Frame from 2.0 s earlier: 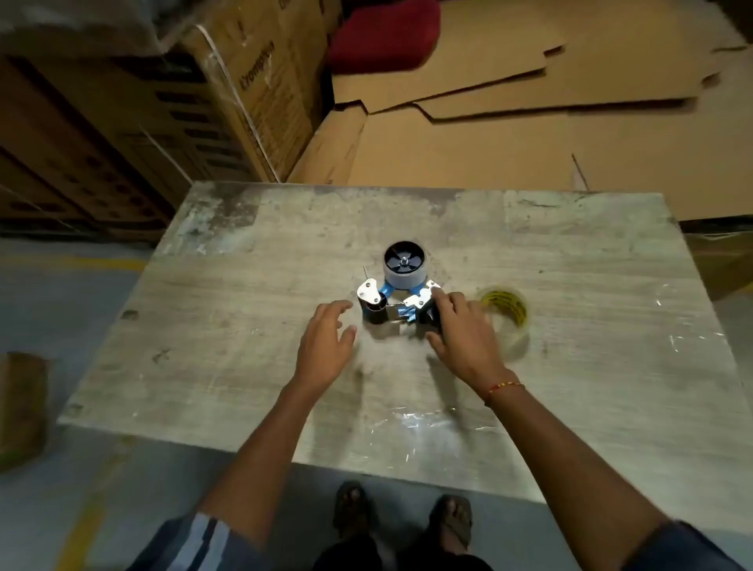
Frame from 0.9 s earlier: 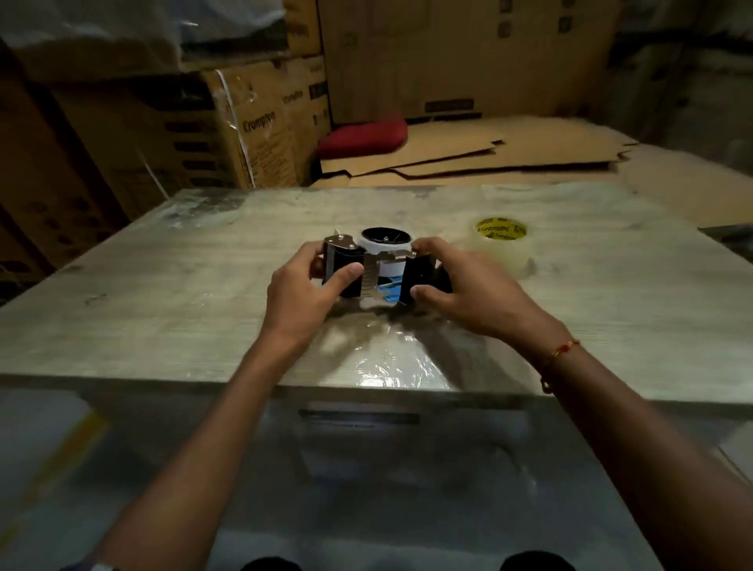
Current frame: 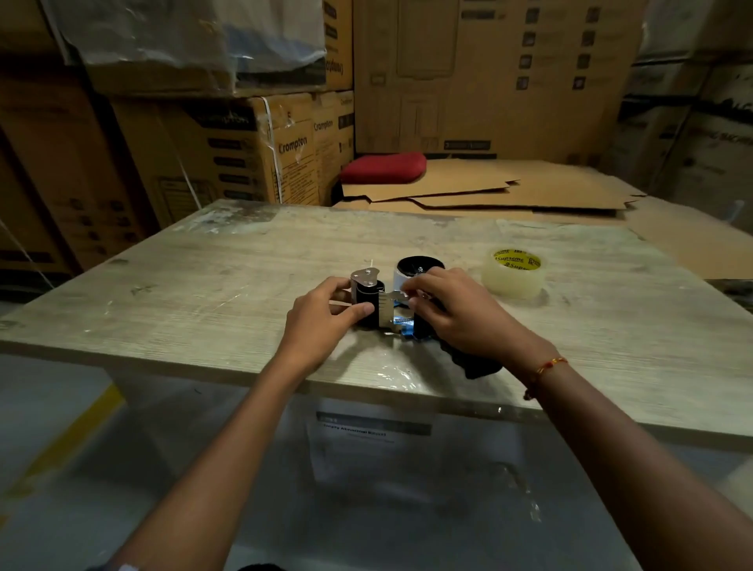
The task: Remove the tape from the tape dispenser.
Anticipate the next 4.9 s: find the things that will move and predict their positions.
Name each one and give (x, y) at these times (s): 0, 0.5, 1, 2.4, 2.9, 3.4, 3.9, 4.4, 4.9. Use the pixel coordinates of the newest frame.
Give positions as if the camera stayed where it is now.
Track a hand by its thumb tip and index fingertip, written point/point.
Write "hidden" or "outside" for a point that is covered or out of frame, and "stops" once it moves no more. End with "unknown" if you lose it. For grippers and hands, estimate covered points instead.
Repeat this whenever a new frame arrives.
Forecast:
black and blue tape dispenser: (400, 311) (398, 311) (395, 312) (381, 272) (381, 272) (381, 272) (376, 272) stops
white empty tape core: (416, 271) (415, 270) (449, 280) (416, 318) (414, 316) (413, 314) stops
left hand: (370, 308)/(359, 285) (368, 302)/(357, 281) (359, 285)/(352, 281) (398, 284)/(395, 301) (391, 288)/(398, 304) (414, 345)/(402, 317) (423, 348)/(409, 280) (423, 343)/(405, 283) (418, 339)/(399, 278)
right hand: (411, 299)/(402, 288) (410, 296)/(394, 285) (405, 300)/(397, 288) (438, 283)/(432, 295) (437, 291)/(437, 304) (417, 332)/(430, 312) (406, 329)/(425, 264) (406, 328)/(418, 267) (395, 320)/(427, 269)

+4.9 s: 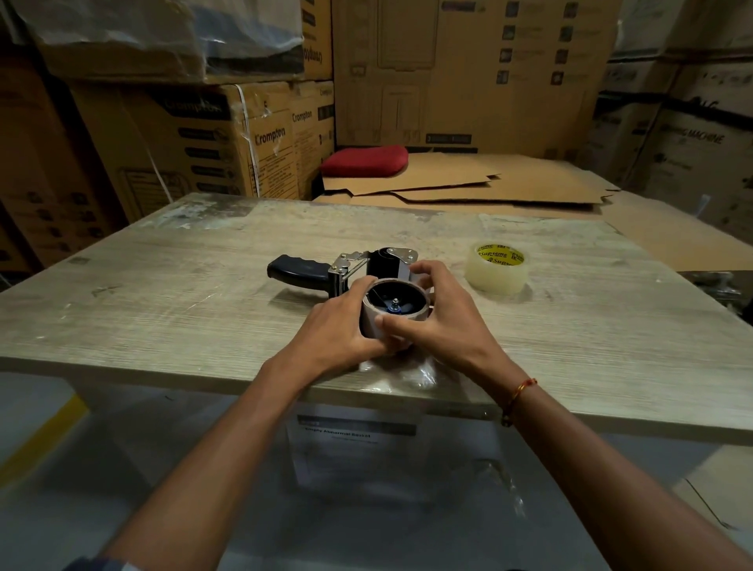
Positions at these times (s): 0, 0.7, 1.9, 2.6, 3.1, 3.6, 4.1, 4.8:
black and blue tape dispenser: (355, 271) (354, 271) (377, 265) (365, 259) (378, 259) (378, 259) (347, 270) (348, 272)
left hand: (402, 338)/(382, 274) (405, 341)/(383, 278) (373, 284)/(362, 286) (381, 322)/(393, 303) (380, 320)/(394, 297) (370, 319)/(394, 295) (411, 344)/(373, 278) (409, 343)/(378, 279)
right hand: (377, 319)/(410, 265) (385, 321)/(413, 261) (405, 329)/(419, 307) (407, 315)/(421, 297) (399, 330)/(411, 286) (395, 333)/(403, 256) (383, 324)/(396, 262) (387, 322)/(394, 264)

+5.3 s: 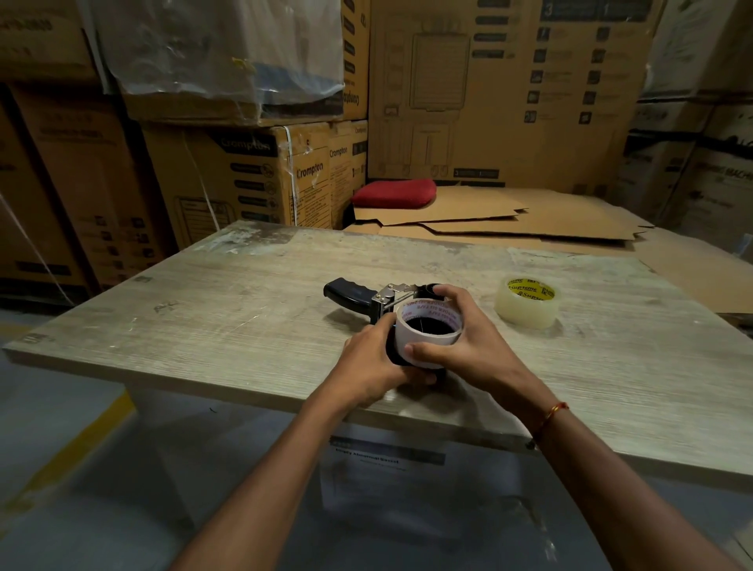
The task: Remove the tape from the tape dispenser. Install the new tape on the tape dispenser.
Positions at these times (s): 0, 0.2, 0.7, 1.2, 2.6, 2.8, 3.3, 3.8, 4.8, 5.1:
black and blue tape dispenser: (388, 303) (391, 303) (389, 303) (388, 303) (359, 273) (358, 281) stops
white empty tape core: (428, 332) (431, 332) (428, 330) (431, 328) (481, 336) (482, 336) (482, 347) (467, 343) (464, 335) (460, 308)
left hand: (437, 376)/(416, 318) (435, 380)/(419, 327) (438, 379)/(421, 323) (440, 372)/(422, 318) (414, 317)/(396, 278) (449, 324)/(452, 312) (469, 335)/(466, 314) (450, 320)/(438, 342) (471, 351)/(446, 308) (469, 317)/(441, 292)
right hand: (407, 350)/(430, 288) (414, 352)/(430, 291) (401, 354)/(435, 285) (409, 350)/(439, 293) (459, 370)/(500, 292) (459, 373)/(503, 292) (510, 320)/(490, 335) (510, 329)/(487, 354) (485, 348)/(493, 329) (533, 333)/(540, 319)

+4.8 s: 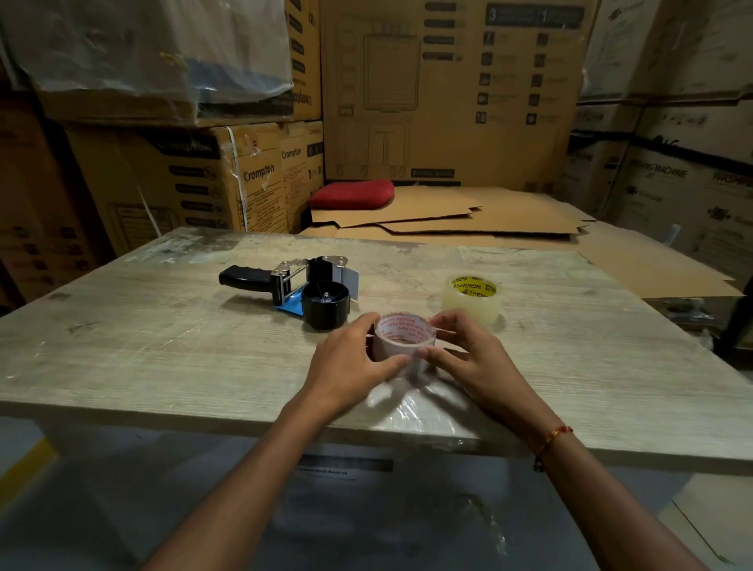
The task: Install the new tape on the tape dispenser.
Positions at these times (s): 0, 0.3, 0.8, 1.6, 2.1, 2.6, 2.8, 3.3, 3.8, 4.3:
white empty tape core: (405, 338) (403, 309) (400, 287) stops
clear tape roll with yellow core: (473, 299) (473, 299) (473, 299) (411, 348) (382, 348) (381, 344) (381, 343) (393, 342) (400, 347) (387, 341)
left hand: (409, 354)/(385, 311) (411, 318)/(384, 294) (443, 300)/(445, 278) (410, 363)/(397, 348) (357, 355)/(338, 311) (378, 365)/(353, 309) (365, 356)/(351, 308) (371, 360)/(360, 328) (384, 371)/(389, 355) (376, 350)/(381, 341)
right hand: (423, 350)/(430, 330) (470, 332)/(477, 317) (502, 318)/(498, 319) (445, 339)/(443, 328) (402, 363)/(406, 354) (407, 340)/(402, 349) (417, 333)/(403, 347) (437, 314)/(407, 330) (425, 318)/(404, 325) (399, 320)/(394, 298)

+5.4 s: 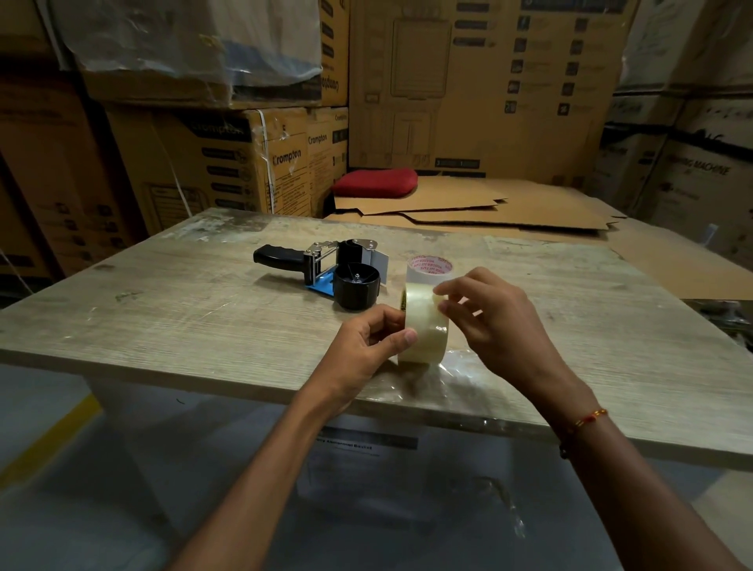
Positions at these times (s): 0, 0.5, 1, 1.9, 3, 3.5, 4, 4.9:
clear tape roll with yellow core: (424, 324) (423, 323) (420, 319) (423, 321) (416, 328) (434, 330) (432, 340) (435, 313)
left hand: (414, 333)/(414, 328) (414, 328)/(414, 326) (412, 324)/(412, 322) (409, 274)/(402, 291) (367, 298)/(370, 311) (356, 306)/(360, 322) (369, 328)/(368, 340) (392, 314)/(373, 272)
right hand: (441, 303)/(435, 293) (436, 281)/(440, 288) (427, 286)/(429, 289) (450, 317)/(435, 305) (430, 323)/(430, 338) (432, 328)/(448, 341) (426, 355)/(437, 352) (467, 310)/(444, 310)

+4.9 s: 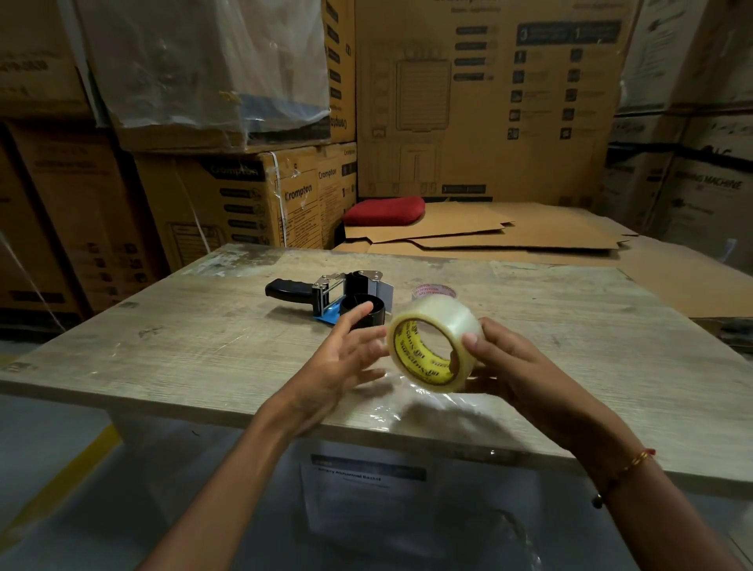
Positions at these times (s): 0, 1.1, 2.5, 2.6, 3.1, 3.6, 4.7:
black and blue tape dispenser: (338, 294) (338, 294) (338, 294) (338, 294) (338, 295) (375, 333) (387, 351)
clear tape roll with yellow core: (433, 344) (429, 347) (432, 352) (433, 350) (442, 342) (464, 334) (443, 334)
left hand: (390, 346)/(375, 304) (384, 329)/(384, 305) (342, 308)/(343, 308) (338, 318)/(338, 302) (370, 324)/(362, 316) (433, 365)/(414, 344) (369, 372)/(347, 347)
right hand: (463, 340)/(443, 341) (434, 372)/(445, 367) (438, 362)/(449, 372) (439, 359)/(449, 369) (448, 360)/(456, 365) (472, 343)/(471, 349) (425, 355)/(451, 341)

